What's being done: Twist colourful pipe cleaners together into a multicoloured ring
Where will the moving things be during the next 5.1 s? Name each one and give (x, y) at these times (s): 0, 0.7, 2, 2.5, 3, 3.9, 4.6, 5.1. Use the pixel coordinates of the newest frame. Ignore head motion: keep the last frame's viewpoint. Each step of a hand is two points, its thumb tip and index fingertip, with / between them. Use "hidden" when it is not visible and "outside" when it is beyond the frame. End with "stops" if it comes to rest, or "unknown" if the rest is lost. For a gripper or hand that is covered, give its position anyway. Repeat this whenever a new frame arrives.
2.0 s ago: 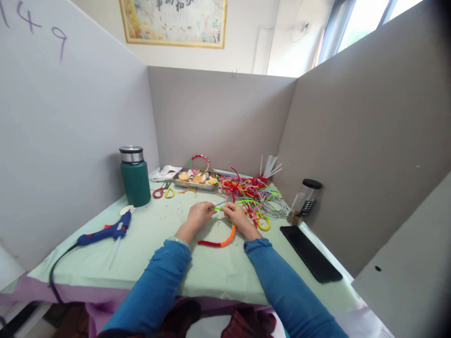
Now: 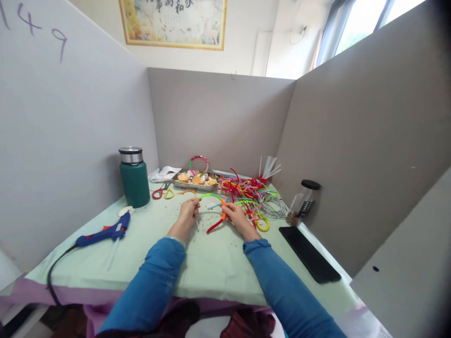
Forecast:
red, orange and green pipe cleaner hoop: (224, 209) (228, 206) (224, 197) (220, 190) (212, 194) (223, 225) (215, 213) (198, 182)
light blue pipe cleaner: (216, 206) (216, 206) (216, 206) (218, 203) (221, 201) (226, 201) (234, 195) (237, 189)
left hand: (201, 199)/(200, 201) (203, 203)/(205, 208) (197, 199)/(200, 199) (197, 196)/(198, 196) (199, 196)/(200, 199) (200, 214)/(201, 214) (190, 206)/(189, 202) (182, 186)/(181, 188)
right hand: (223, 207)/(222, 210) (227, 203)/(226, 207) (224, 207)/(222, 207) (210, 208)/(208, 209) (211, 212)/(208, 212) (232, 208)/(232, 208) (232, 208)/(232, 207) (226, 206)/(224, 206)

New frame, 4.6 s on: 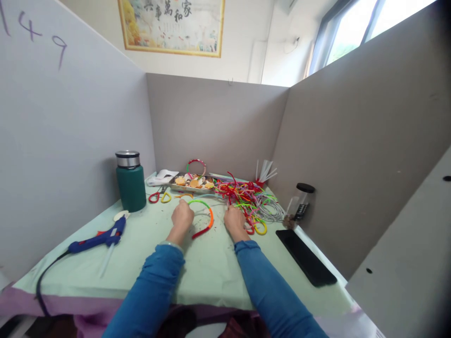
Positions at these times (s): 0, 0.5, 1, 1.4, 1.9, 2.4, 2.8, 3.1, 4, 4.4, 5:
red, orange and green pipe cleaner hoop: (212, 217) (196, 186) (227, 204) (232, 216) (228, 232) (227, 234) (226, 244) (225, 249) (224, 254) stops
light blue pipe cleaner: (231, 199) (234, 193) (231, 183) (241, 197) (243, 194) (243, 191) (241, 187) (238, 187) (225, 186) (221, 191) (217, 192)
left hand: (187, 210)/(186, 206) (179, 190)/(178, 192) (200, 201)/(202, 199) (210, 209)/(210, 209) (209, 208)/(208, 211) (210, 214)/(210, 216) (214, 215)/(211, 222) (215, 220)/(210, 225) (216, 222)/(213, 227) (216, 219)/(215, 222) (218, 219)/(219, 219)
right hand: (230, 211)/(229, 211) (223, 210)/(221, 209) (215, 208)/(210, 206) (214, 207)/(211, 210) (223, 202)/(222, 208) (221, 204)/(221, 210) (218, 207)/(220, 213) (218, 207)/(219, 214) (218, 208)/(219, 215) (217, 209)/(219, 216) (214, 212)/(212, 215)

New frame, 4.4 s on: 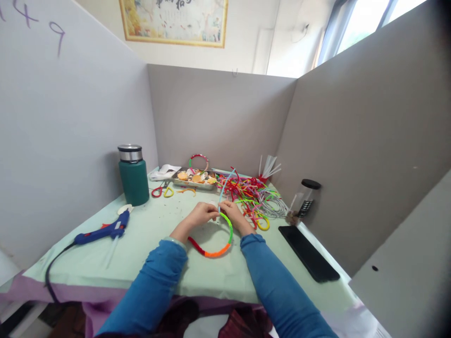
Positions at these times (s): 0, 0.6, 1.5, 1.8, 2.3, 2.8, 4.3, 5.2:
red, orange and green pipe cleaner hoop: (226, 249) (227, 249) (223, 230) (224, 234) (225, 234) (225, 235) (226, 235) (226, 241)
light blue pipe cleaner: (224, 186) (220, 187) (209, 191) (209, 191) (210, 190) (210, 191) (211, 212) (184, 190)
left hand: (219, 214)/(217, 217) (221, 214)/(221, 214) (208, 204)/(208, 207) (212, 207)/(211, 206) (213, 209)/(211, 205) (212, 209)/(212, 204) (213, 208)/(213, 208) (208, 201)/(206, 212)
right hand: (219, 204)/(221, 211) (216, 207)/(215, 210) (219, 202)/(215, 205) (217, 205)/(215, 205) (215, 207)/(213, 207) (215, 208)/(214, 209) (216, 208)/(215, 209) (213, 212)/(213, 214)

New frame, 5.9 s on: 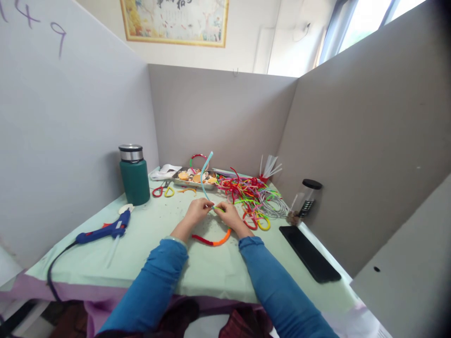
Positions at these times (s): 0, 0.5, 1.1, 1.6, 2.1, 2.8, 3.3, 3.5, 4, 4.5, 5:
light blue pipe cleaner: (202, 176) (181, 187) (180, 210) (179, 212) (177, 215) (175, 223) (198, 221) (199, 220) (192, 207) (193, 201) (193, 185)
left hand: (210, 208)/(214, 205) (210, 208)/(213, 206) (212, 208)/(213, 210) (212, 209)/(212, 209) (211, 212)/(212, 212) (211, 209)/(213, 208) (214, 207)/(209, 215) (214, 205)/(210, 215) (206, 194)/(207, 209) (213, 204)/(212, 205) (210, 210)/(213, 206)

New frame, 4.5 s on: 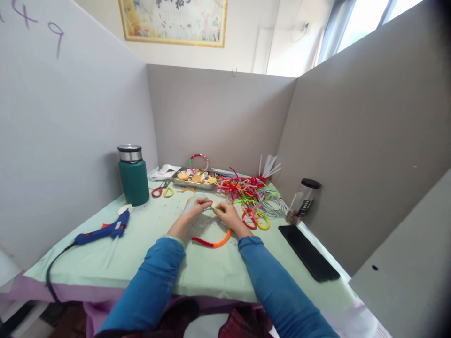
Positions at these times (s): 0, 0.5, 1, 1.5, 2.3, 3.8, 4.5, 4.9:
light blue pipe cleaner: (192, 201) (192, 185) (180, 206) (179, 212) (177, 220) (182, 213) (180, 204) (180, 199)
left hand: (212, 204)/(212, 205) (209, 210)/(212, 206) (209, 210)/(210, 209) (211, 209)/(208, 213) stops

